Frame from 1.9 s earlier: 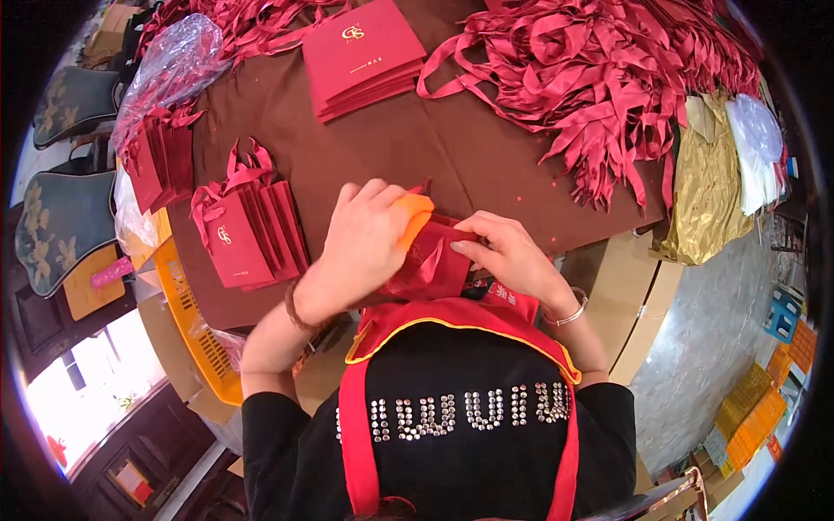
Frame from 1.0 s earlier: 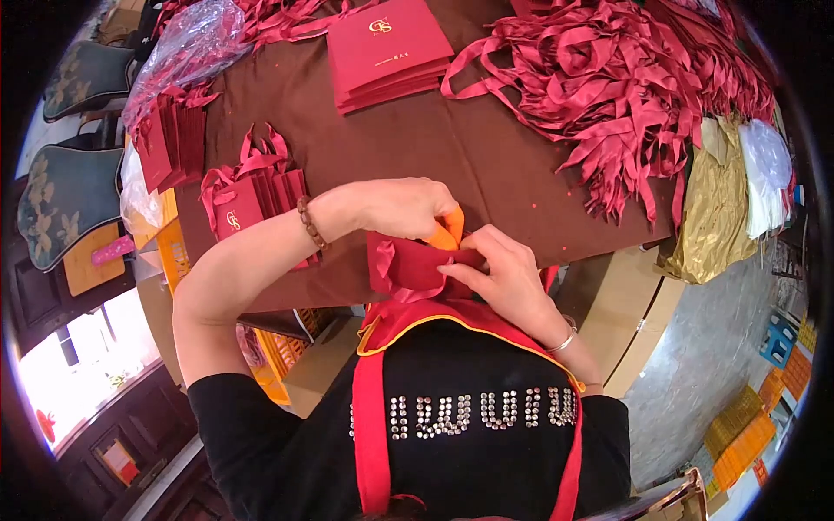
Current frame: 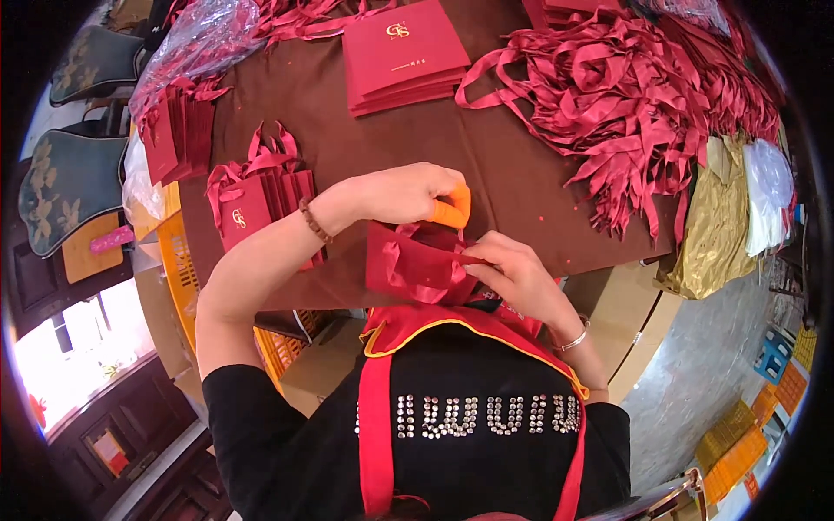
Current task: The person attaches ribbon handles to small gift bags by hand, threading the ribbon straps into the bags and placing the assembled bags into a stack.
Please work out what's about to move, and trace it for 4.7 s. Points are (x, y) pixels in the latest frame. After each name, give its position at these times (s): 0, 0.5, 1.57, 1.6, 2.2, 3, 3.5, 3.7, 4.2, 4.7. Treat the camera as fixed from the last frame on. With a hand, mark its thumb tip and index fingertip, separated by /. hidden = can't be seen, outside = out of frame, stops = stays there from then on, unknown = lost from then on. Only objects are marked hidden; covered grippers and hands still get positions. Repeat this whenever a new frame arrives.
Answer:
red paper gift bag: (420, 266) (418, 263) (434, 237) (425, 241) (459, 212) (459, 212) (459, 212) (441, 223) (452, 257) (462, 258)
red ribbon handle: (420, 289) (418, 278) (472, 208) (466, 210) (442, 130) (442, 130) (442, 130) (440, 132) (448, 162) (457, 158)
red ribbon handle: hidden hidden hidden hidden hidden (398, 271) (377, 269) (404, 278) (380, 286) (409, 292)
left hand: (454, 218)/(456, 215) (467, 200)/(459, 209) (401, 139)/(418, 123) (407, 163)/(425, 148) (385, 202)/(369, 162) (404, 234)/(413, 212) (377, 197)/(382, 167) (389, 199)/(392, 173) (395, 220)/(400, 202) (412, 229)/(416, 212)
right hand: (474, 269)/(466, 260) (456, 274)/(460, 242) (484, 258)/(499, 212) (481, 256)/(496, 208) (572, 168)/(574, 154) (402, 292)/(396, 254) (427, 243)/(425, 221) (443, 192)/(440, 165) (452, 225)/(457, 210) (466, 220)/(462, 210)

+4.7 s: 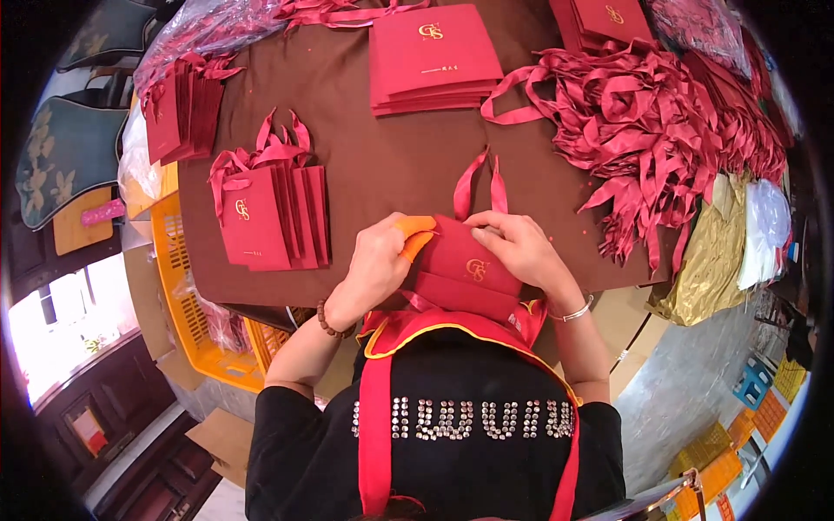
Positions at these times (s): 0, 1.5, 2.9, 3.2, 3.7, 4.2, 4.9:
red paper gift bag: (469, 271) (475, 280) (446, 289) (441, 291) (442, 293) (446, 292) (469, 262)
red ribbon handle: (472, 169) (473, 175) (498, 202) (495, 207) (494, 213) (496, 210) (504, 175)
red ribbon handle: (414, 301) hidden (407, 271) (404, 283) (407, 291) (416, 284) (448, 250)
left hand: (421, 238)/(427, 221) (449, 253)/(450, 238) (445, 244)/(451, 247) (439, 250)/(452, 251) (446, 257)/(446, 258) (450, 246)/(466, 247) (424, 152)/(425, 141)
right hand: (477, 234)/(473, 223) (474, 246)/(468, 229) (460, 267)/(467, 253) (454, 275)/(457, 262) (456, 275)/(458, 264) (470, 272)/(470, 259) (478, 228)/(474, 206)

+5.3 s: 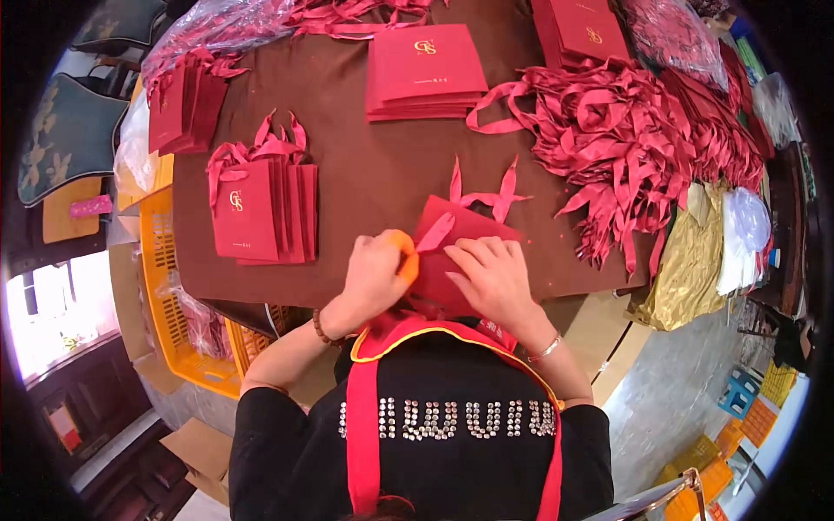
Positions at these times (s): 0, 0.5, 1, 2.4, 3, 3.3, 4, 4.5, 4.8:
red paper gift bag: (453, 254) (448, 262) (456, 264) (458, 271) (468, 273) (467, 277) stops
red ribbon handle: (433, 237) (426, 255) (418, 187) (386, 238) (393, 238) stops
left hand: (413, 256)/(408, 248) (387, 316)/(413, 288) (364, 195)/(372, 181) (448, 269)/(448, 258) (460, 271)/(461, 262) (454, 270)/(456, 260) stops
right hand: (454, 272)/(453, 251) (448, 269)/(452, 246) (493, 244)/(508, 218) (490, 255)/(489, 257) (483, 266)/(487, 256) (490, 259)/(485, 258) (486, 267)/(484, 258) stops

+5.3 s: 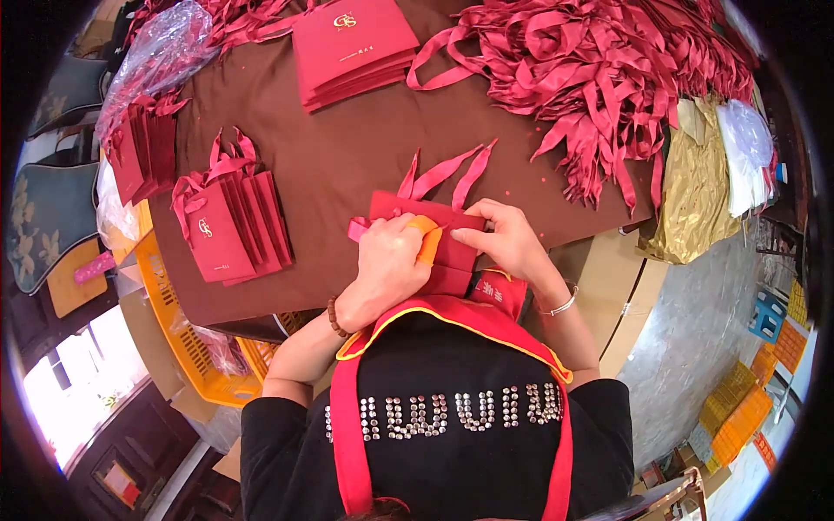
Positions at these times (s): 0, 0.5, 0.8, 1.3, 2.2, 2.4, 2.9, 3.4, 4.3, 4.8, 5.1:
red paper gift bag: (446, 247) (455, 252) (455, 254) (425, 271) (414, 268) (407, 263) (398, 259) (415, 223) (203, 221) stops
red ribbon handle: (440, 171) (439, 174) (437, 175) (433, 183) (465, 185) (465, 184) (454, 189) (440, 149) (219, 135) (209, 161) (214, 148)
red ribbon handle: (358, 229) (359, 223) (360, 222) (353, 219) (401, 259) (412, 261) (407, 251) (425, 181) (218, 152) (177, 192) (182, 183)
left hand: (425, 239)/(426, 231) (436, 242)/(437, 229) (437, 245)/(435, 235) (434, 236)/(432, 224) (435, 200)/(435, 201) (436, 169)/(430, 174) (430, 156)/(428, 158) (356, 93)/(358, 65) (214, 276)/(185, 248) (242, 215)/(222, 195) (359, 74)/(334, 41)
right hand: (458, 235)/(462, 226) (458, 236)/(460, 228) (459, 237)/(461, 227) (457, 245)/(458, 231) (449, 241)/(449, 229) (443, 247)/(445, 234) (428, 256)/(440, 216) (445, 234)/(465, 182) (435, 175)/(432, 150) (450, 190)/(447, 179) (482, 195)/(481, 185)

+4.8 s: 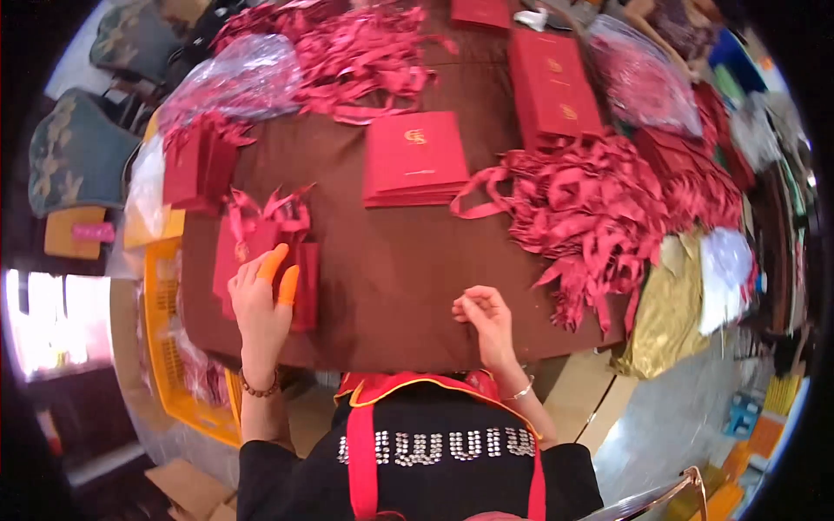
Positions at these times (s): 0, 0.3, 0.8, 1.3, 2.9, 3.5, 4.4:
red paper gift bag: (416, 151) (429, 146) (447, 291) (453, 302) (446, 335) (452, 341) (448, 342)
red ribbon handle: hidden (472, 207) (472, 207) (482, 197) (339, 281) (343, 283) (332, 285)
left hand: (297, 270)/(285, 246) (420, 184)/(410, 149) (436, 337)/(437, 315) (445, 203)/(459, 185) (423, 313)/(430, 301) (429, 309)/(434, 290) (416, 295)/(416, 271)
right hand: (466, 301)/(466, 292) (490, 310)/(490, 301) (467, 314)/(497, 276) (502, 320)/(515, 300) (462, 311)/(463, 298) (457, 319)/(456, 302) (461, 323)/(454, 310)

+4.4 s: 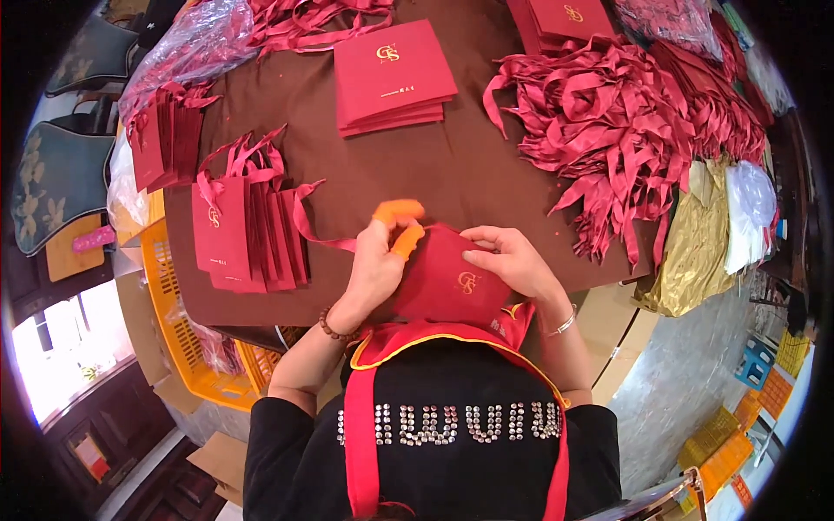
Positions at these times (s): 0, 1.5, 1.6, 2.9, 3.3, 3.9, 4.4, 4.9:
red ribbon handle: (313, 234) (318, 244) (319, 245) (324, 249) stops
left hand: (411, 230)/(408, 202) (427, 243)/(431, 226) (430, 243)/(434, 226) (436, 251)/(438, 241) (424, 233)/(424, 229) (432, 245)/(432, 235) (439, 253)/(439, 243) (442, 257)/(443, 250)
right hand: (468, 257)/(459, 241) (478, 240)/(468, 233) (478, 239)/(468, 233) (470, 250)/(459, 241) (475, 255)/(462, 245) (476, 240)/(462, 233) (472, 245)/(461, 241) (469, 252)/(459, 245)

